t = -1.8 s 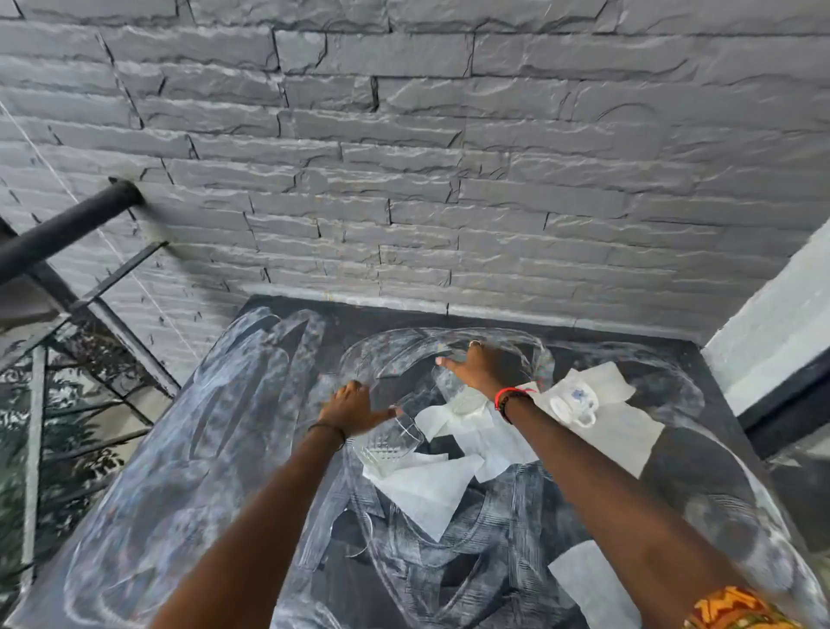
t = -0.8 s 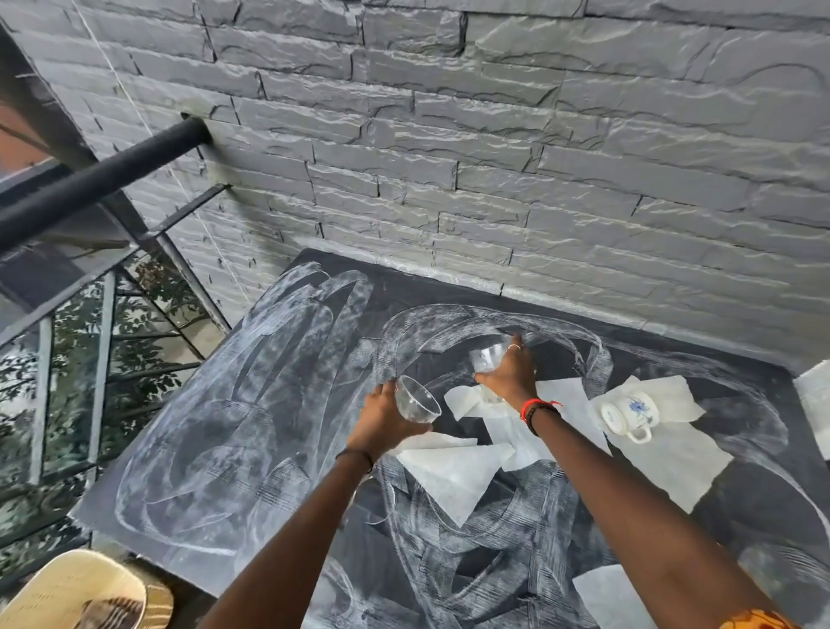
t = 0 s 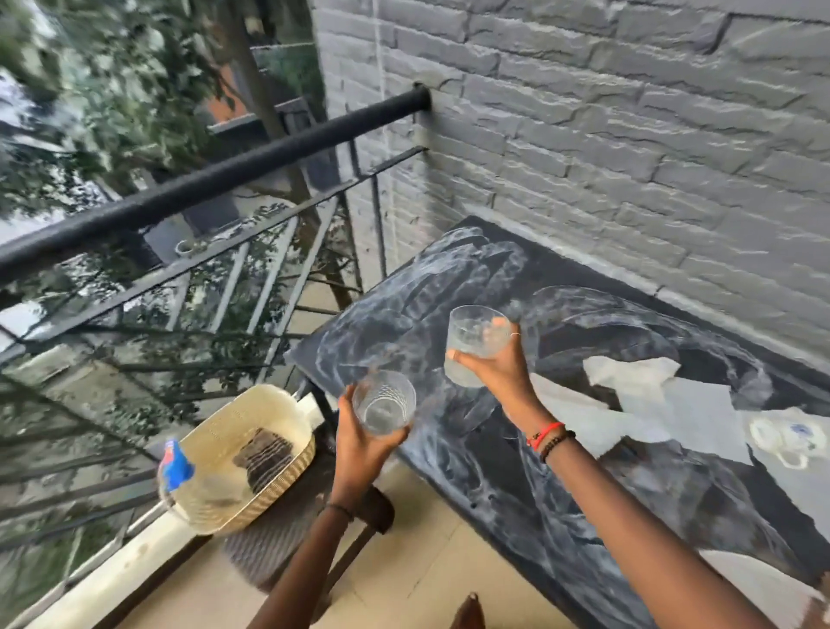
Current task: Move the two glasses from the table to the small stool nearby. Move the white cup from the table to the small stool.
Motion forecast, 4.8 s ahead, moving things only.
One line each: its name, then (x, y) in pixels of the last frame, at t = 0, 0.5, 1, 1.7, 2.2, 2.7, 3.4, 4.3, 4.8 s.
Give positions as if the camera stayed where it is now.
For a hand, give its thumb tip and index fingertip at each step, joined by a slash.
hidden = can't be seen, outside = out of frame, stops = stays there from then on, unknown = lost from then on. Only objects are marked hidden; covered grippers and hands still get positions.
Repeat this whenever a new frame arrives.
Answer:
clear textured drinking glass: (384, 403) (230, 559) (231, 567) (223, 564) stops
clear drinking glass: (475, 346) (307, 451) (282, 508) (275, 518) (272, 528) (268, 527) stops
left hand: (414, 428)/(365, 382) (265, 570)/(217, 540) (260, 576)/(218, 557) (251, 578)/(212, 543) (254, 576)/(214, 543) (253, 579)/(208, 544) (261, 588)/(244, 579) (584, 447)/(583, 445) (740, 449)/(741, 444)
right hand: (451, 356)/(489, 323) (293, 483)/(312, 426) (275, 544)/(289, 490) (277, 550)/(277, 501) (277, 563)/(278, 511) (273, 569)/(278, 501) (308, 546)/(323, 479) (610, 521)/(652, 481) (804, 502)/(809, 495)

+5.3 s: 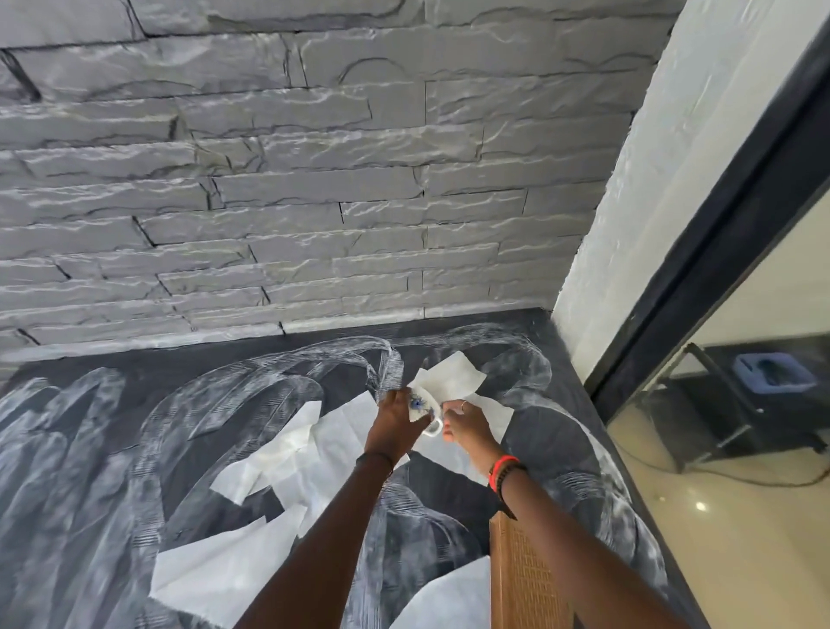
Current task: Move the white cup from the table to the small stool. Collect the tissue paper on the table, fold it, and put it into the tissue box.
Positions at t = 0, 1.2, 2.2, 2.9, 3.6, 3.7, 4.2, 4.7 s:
white cup with blue pattern: (420, 406) (129, 602) outside outside outside outside outside hidden
left hand: (429, 420)/(407, 395) outside/(119, 580) outside outside outside outside outside outside
right hand: (446, 416)/(438, 412) (168, 610)/(170, 614) outside outside outside outside outside outside

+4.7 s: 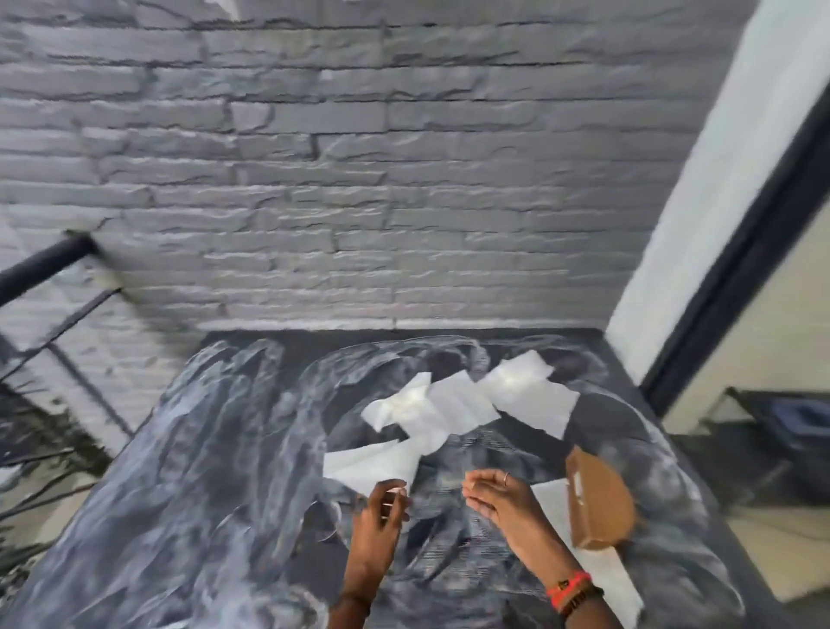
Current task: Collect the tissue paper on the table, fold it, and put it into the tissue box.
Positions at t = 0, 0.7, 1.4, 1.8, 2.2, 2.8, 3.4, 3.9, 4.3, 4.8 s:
brown semicircular tissue holder: (599, 501) (598, 503) (574, 480) (587, 452) (623, 437) stops
white tissue sheet: (590, 560) (590, 560) (590, 560) (590, 560) (590, 560) (590, 560) (553, 515) (515, 478) (500, 496) (496, 520)
left hand: (400, 498)/(404, 494) (584, 495)/(587, 498) (545, 479)/(558, 477) (542, 470)/(547, 469) (543, 485)/(542, 475) (519, 465)/(527, 467) (538, 463)/(533, 465) (486, 427)/(481, 439) (452, 468)/(448, 478) (446, 488)/(436, 491)
right hand: (469, 489)/(468, 485) (623, 491)/(625, 496) (604, 460)/(602, 466) (617, 450)/(614, 444) (644, 426)/(645, 430) (568, 443)/(561, 443) (544, 450)/(544, 449) (545, 485)/(534, 487) (543, 488)/(535, 480) (527, 495)/(540, 482)

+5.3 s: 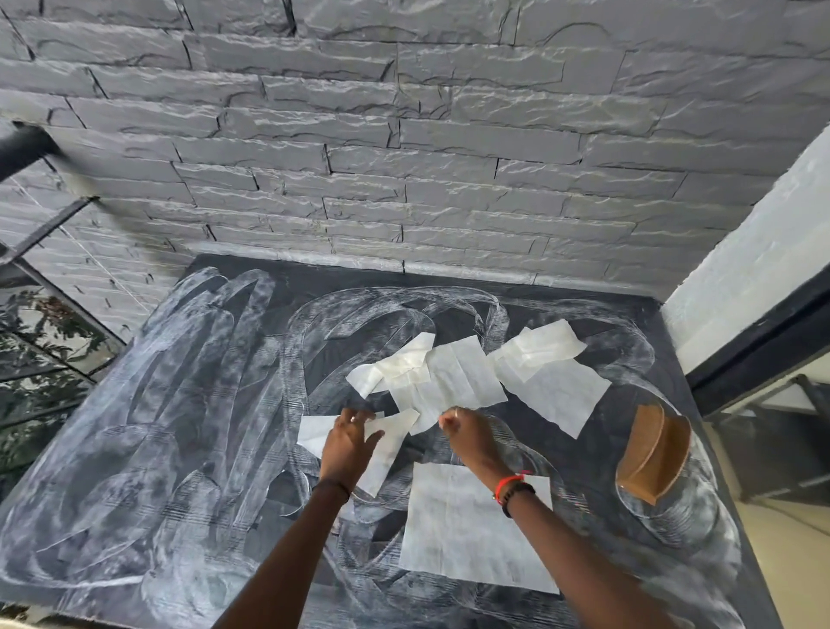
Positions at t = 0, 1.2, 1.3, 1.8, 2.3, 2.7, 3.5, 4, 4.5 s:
white tissue sheet: (370, 445) (428, 437) (430, 441) (452, 453) (481, 452) (482, 443) (486, 439) (473, 507) (476, 503)
left hand: (377, 441)/(370, 426) (424, 414)/(432, 413) (427, 422)/(430, 425) (456, 437)/(454, 449) (505, 460)/(481, 443) (478, 418)/(475, 425) (445, 423)/(453, 432) (411, 506)/(405, 509) (414, 532)/(413, 528)
right hand: (447, 424)/(442, 427) (465, 398)/(462, 395) (479, 400)/(476, 398) (491, 429)/(492, 426) (495, 415)/(502, 417) (500, 406)/(508, 396) (530, 439)/(531, 433) (539, 477)/(545, 479) (550, 513)/(556, 485)

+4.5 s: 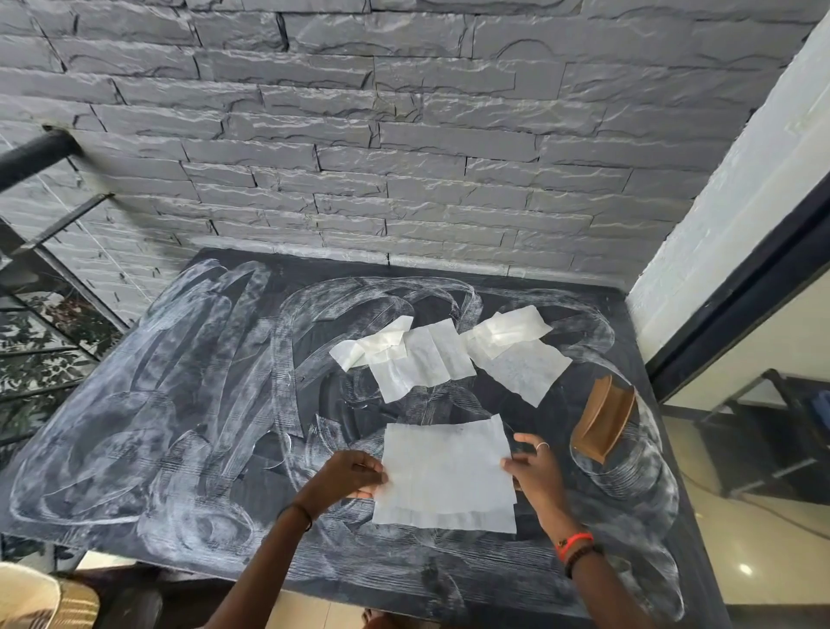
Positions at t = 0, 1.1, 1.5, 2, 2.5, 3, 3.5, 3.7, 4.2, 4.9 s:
white tissue sheet: (445, 467) (450, 498) (450, 498) (450, 498) (450, 498) (450, 498) (450, 498) (450, 498) hidden hidden
white tissue sheet: (372, 345) (372, 345) (379, 341) (371, 336) (389, 308) (408, 364) (430, 427) (445, 451) (445, 481) (451, 501)
left hand: (381, 479)/(381, 475) (355, 374)/(356, 369) (352, 347)/(347, 340) (357, 317)/(356, 315) (370, 280)/(371, 284) (425, 326)/(421, 328) (390, 371)/(385, 370) (386, 413)/(383, 415) (393, 447)/(384, 446) (360, 379)/(360, 387)
right hand: (505, 466)/(512, 442) (475, 366)/(467, 367) (403, 335)/(402, 330) (379, 321)/(378, 315) (414, 293)/(408, 287) (428, 332)/(428, 325) (487, 436)/(481, 425) (499, 445)/(499, 445) (497, 468)/(509, 468) (483, 370)/(478, 378)

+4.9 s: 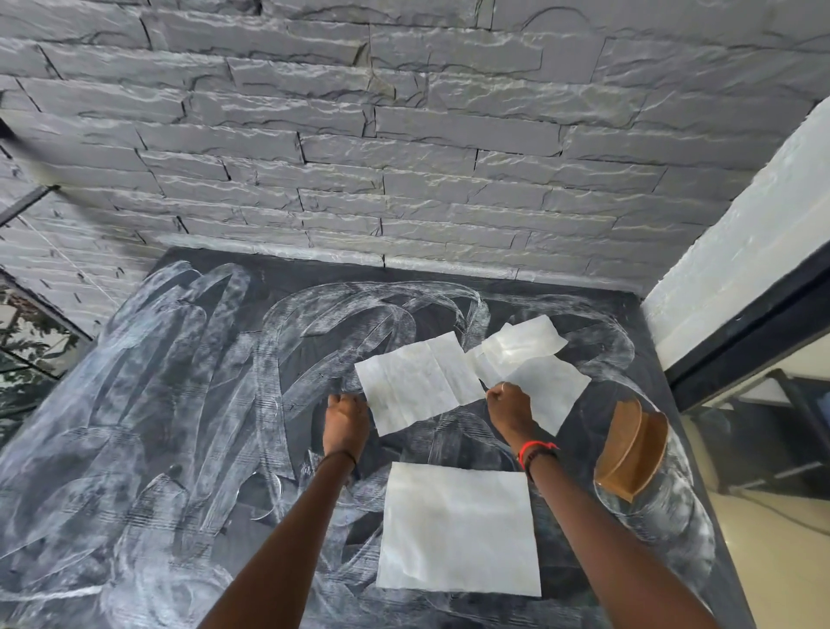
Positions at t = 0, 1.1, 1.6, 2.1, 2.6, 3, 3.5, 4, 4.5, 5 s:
white tissue sheet: (419, 381) (426, 387) (447, 479) (447, 516) (450, 515) (448, 519) stops
white tissue sheet: (519, 345) (519, 345) (519, 345) (519, 345) (519, 345) (519, 345) (519, 345) (519, 340) (534, 324) (520, 360)
left hand: (357, 407)/(357, 414) (386, 388)/(386, 368) (384, 484)/(387, 458) (384, 547)/(402, 516) (387, 543)/(397, 516) (402, 487)/(394, 485) (458, 369)/(456, 384) (486, 360)/(491, 358) (512, 326)/(496, 319) (506, 336)/(499, 329)
right hand: (495, 394)/(489, 401) (486, 392)/(479, 375) (525, 520)/(521, 496) (516, 563)/(508, 547) (525, 519)/(512, 506) (536, 513)/(527, 505) (548, 369)/(534, 365) (541, 348)/(528, 346) (552, 294)/(550, 293) (543, 346)/(547, 336)

